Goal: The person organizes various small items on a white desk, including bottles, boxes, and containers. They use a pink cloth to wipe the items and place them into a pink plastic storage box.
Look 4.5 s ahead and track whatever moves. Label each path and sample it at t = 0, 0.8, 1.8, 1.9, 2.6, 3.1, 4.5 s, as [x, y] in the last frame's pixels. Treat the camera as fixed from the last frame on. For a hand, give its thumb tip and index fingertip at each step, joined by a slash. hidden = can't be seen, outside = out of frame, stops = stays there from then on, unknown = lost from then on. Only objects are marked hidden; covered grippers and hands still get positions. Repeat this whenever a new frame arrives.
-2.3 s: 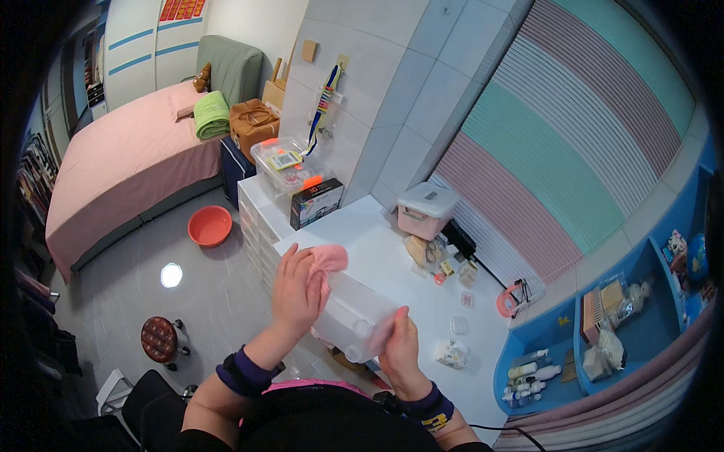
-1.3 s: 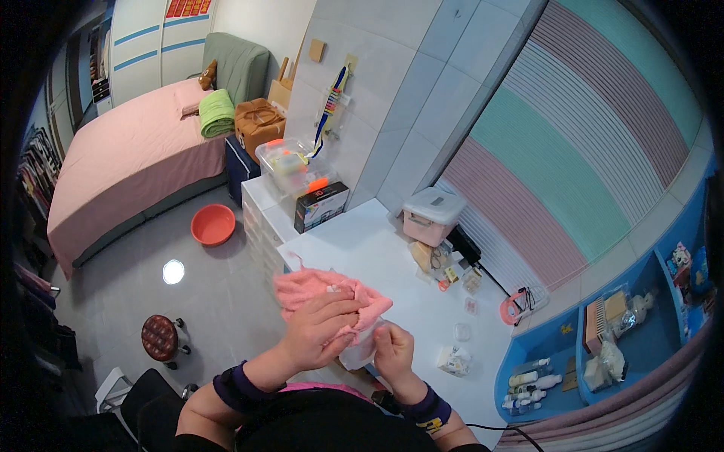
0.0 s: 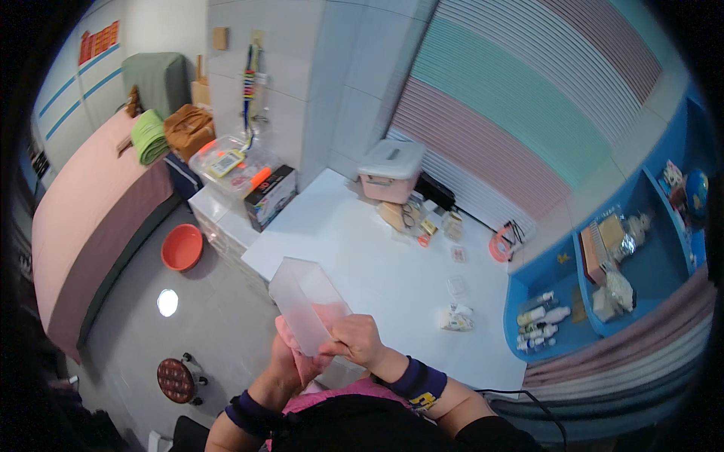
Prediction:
pink cloth: [303, 348] [361, 317] [405, 298] [404, 301] [469, 274] [465, 269] [459, 266]
translucent plastic drawer: [309, 303] [415, 293] [431, 291] stops
small clear case with pale contents: [457, 285] [457, 285] [453, 286] [454, 281] [481, 281] [478, 296] [484, 285]
left hand: [292, 312]/[322, 312] [350, 297]/[359, 302] [396, 280]/[402, 286] [396, 281]/[402, 286] [471, 289]/[466, 263] [467, 249]/[466, 263] [463, 259]/[461, 257]
right hand: [318, 352]/[340, 341] [386, 324]/[393, 324] [443, 297]/[452, 280] [444, 292]/[454, 275] [470, 290]/[452, 273] [464, 302]/[447, 290] [471, 298]/[467, 287]

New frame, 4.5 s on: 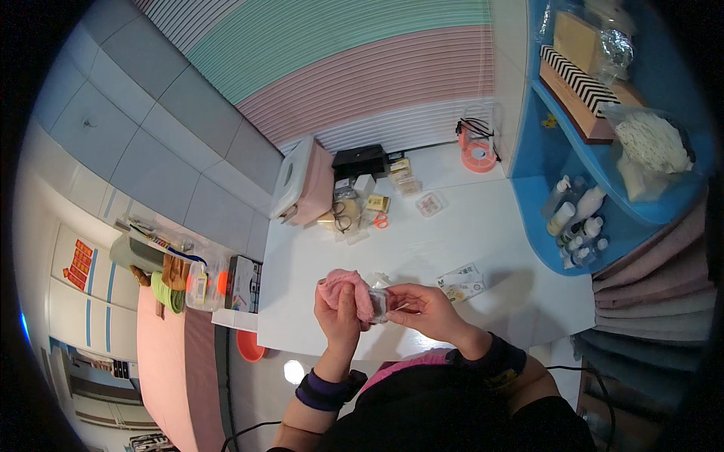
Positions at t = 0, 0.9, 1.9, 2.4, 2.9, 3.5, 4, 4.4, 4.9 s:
pink cloth: [345, 292] [361, 301] [340, 332] [345, 327] [359, 313] [375, 279] [354, 243] [370, 261] [342, 288]
small clear case with pale contents: [378, 304] [381, 291] [396, 312] [394, 314] hidden hidden hidden hidden hidden
small clear case with pink contents: [429, 205] [429, 205] [429, 205] [429, 205] [429, 205] [427, 211] [409, 257] [383, 278] [382, 297]
left hand: [343, 281]/[346, 276] [362, 289]/[361, 283] [333, 317]/[338, 317] [339, 312]/[343, 312] [348, 299]/[356, 296] [364, 281]/[368, 263] [335, 266]/[340, 234] [364, 275]/[365, 257] [312, 277]/[341, 261]
right hand: [390, 314]/[382, 299] [390, 295]/[388, 287] [406, 317]/[400, 314] [406, 319]/[399, 314] [425, 241]/[419, 224] [432, 220]/[423, 205] [407, 263]/[401, 245] [384, 297]/[376, 257] [384, 321]/[367, 274]

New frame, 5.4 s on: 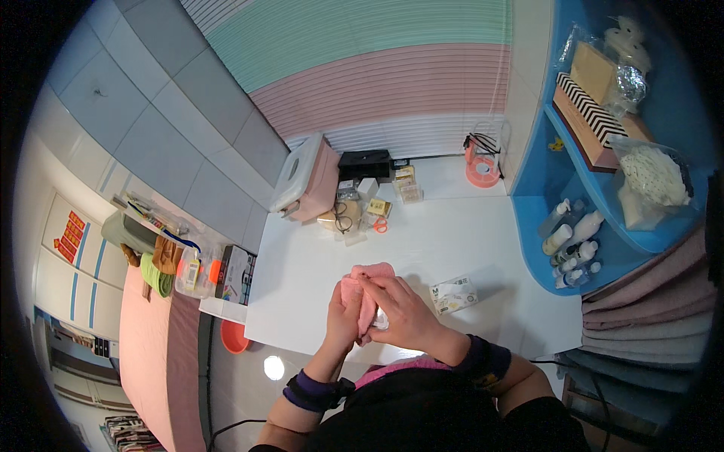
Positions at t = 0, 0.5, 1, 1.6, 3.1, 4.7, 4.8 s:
pink cloth: [362, 292] [352, 279] [384, 284] [367, 297] [344, 330] stops
small clear case with pink contents: [377, 314] [390, 291] [375, 325] [392, 278] [380, 293] [384, 319] hidden
left hand: [356, 285]/[364, 277] [354, 294]/[348, 280] [371, 278]/[374, 275] [342, 279]/[372, 271] [325, 313]/[346, 313] stops
right hand: [368, 331]/[362, 278] [383, 312]/[390, 263] [373, 331]/[366, 300] [405, 266]/[397, 249] [378, 293]/[383, 283] [389, 323]/[384, 317] [384, 307]/[381, 301]

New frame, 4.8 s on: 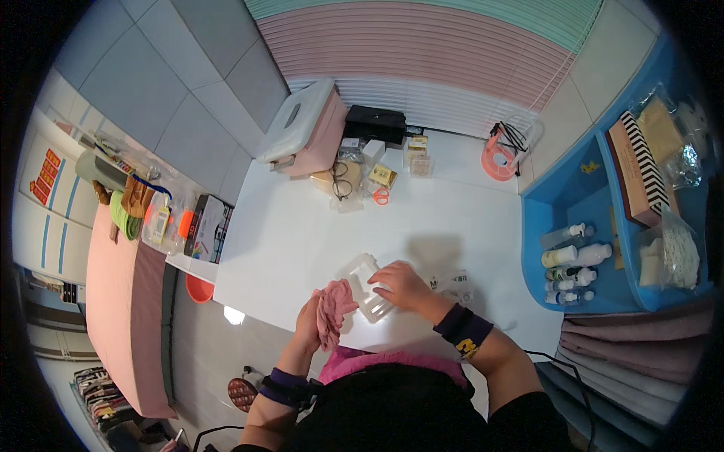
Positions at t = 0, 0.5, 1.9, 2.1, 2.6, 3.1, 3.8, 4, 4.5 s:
pink cloth: [334, 310] [347, 265] [355, 247] [355, 256] [307, 268] [316, 258] [340, 229] [349, 236] [352, 259]
small clear case with gold contents: [421, 165] [421, 165] [369, 271] [365, 270] [355, 269] [368, 257] [386, 261] [394, 259] [389, 254]
left hand: [315, 290]/[336, 295] [330, 243]/[349, 250] [360, 268]/[350, 243] [351, 275]/[341, 253] [275, 253]/[303, 251] [325, 269]/[327, 263] [340, 239]/[346, 231] [345, 238]/[355, 233] [360, 253]/[363, 238]
right hand: [377, 291]/[374, 284] [425, 185]/[439, 165] [364, 268]/[366, 251] [356, 281]/[355, 260] [358, 277]/[365, 268] [365, 263]/[370, 234] [374, 263]/[363, 251] [394, 254]/[380, 245] [388, 243]/[387, 242]

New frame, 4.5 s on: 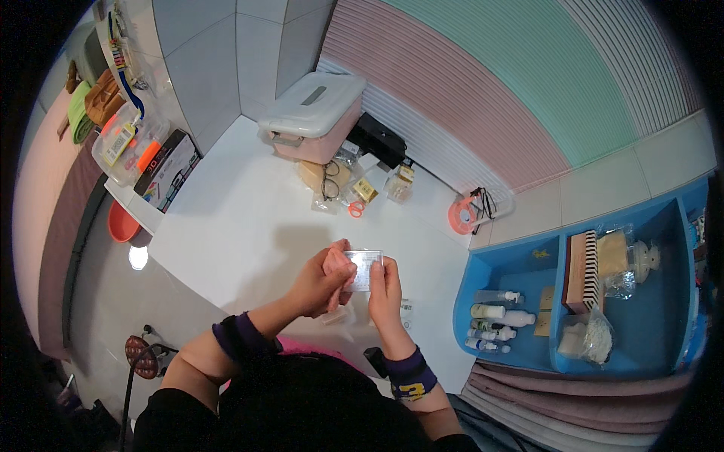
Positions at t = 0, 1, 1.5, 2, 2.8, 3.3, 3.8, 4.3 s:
pink cloth: [337, 269] [284, 262] [301, 258] [334, 248] [332, 235] [346, 244] [340, 268] [373, 259]
small clear case with gold contents: [362, 271] [327, 309] hidden hidden hidden hidden hidden hidden
small clear case with white beads: [397, 189] [397, 189] [397, 189] [408, 207] [390, 224] [363, 274] [357, 281] [378, 287]
left hand: [353, 268]/[350, 251] [294, 260]/[291, 252] [308, 255]/[305, 249] [342, 247]/[339, 243] [331, 234]/[334, 234] [352, 257]/[339, 239] [340, 250]/[346, 240] [376, 267]/[372, 237]
right hand: [375, 265]/[371, 263] [328, 310]/[324, 301] [334, 295]/[329, 288] [401, 215]/[415, 205] [391, 231]/[393, 232] [357, 284]/[367, 284] [371, 288]/[372, 276] [375, 302]/[377, 278]

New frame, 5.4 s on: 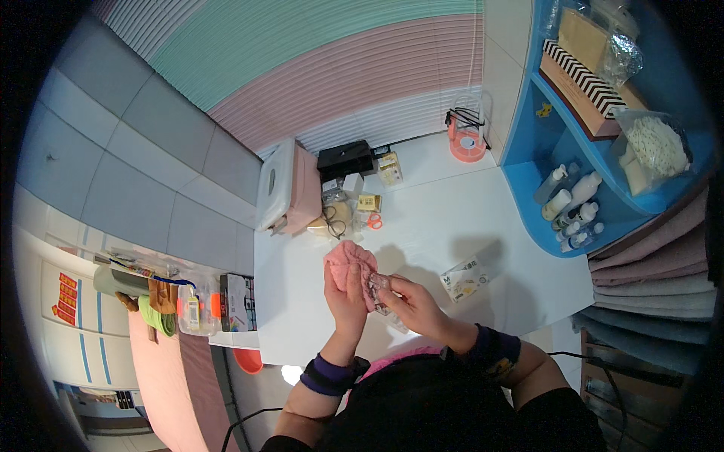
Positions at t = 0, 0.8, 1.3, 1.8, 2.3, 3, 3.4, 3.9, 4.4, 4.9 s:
pink cloth: [352, 268] [325, 309] [328, 312] [334, 307] [347, 292] [369, 239] [370, 250] [349, 255] [357, 274] [380, 306]
small clear case with white beads: [379, 292] [376, 303] [386, 307] [386, 306] hidden hidden hidden hidden hidden hidden
small clear case with multicolored contents: [390, 175] [390, 175] [390, 175] [390, 175] [390, 175] [390, 175] [389, 181] [378, 241] [380, 292] [406, 308]
left hand: [354, 265]/[345, 250] [324, 297]/[323, 290] [327, 302]/[324, 293] [336, 298]/[334, 289] [348, 284]/[347, 277] [372, 235]/[372, 228] [372, 245]/[372, 240] [361, 264]/[356, 256] [363, 274]/[352, 264] [399, 311]/[382, 285]
right hand: [383, 291]/[373, 286] [389, 317]/[384, 307] [395, 313]/[397, 310] [395, 312]/[396, 310] [386, 291]/[376, 288] [399, 184]/[391, 168] [400, 190]/[398, 179] [384, 244]/[385, 240] [382, 296]/[378, 285] [414, 298]/[404, 287]

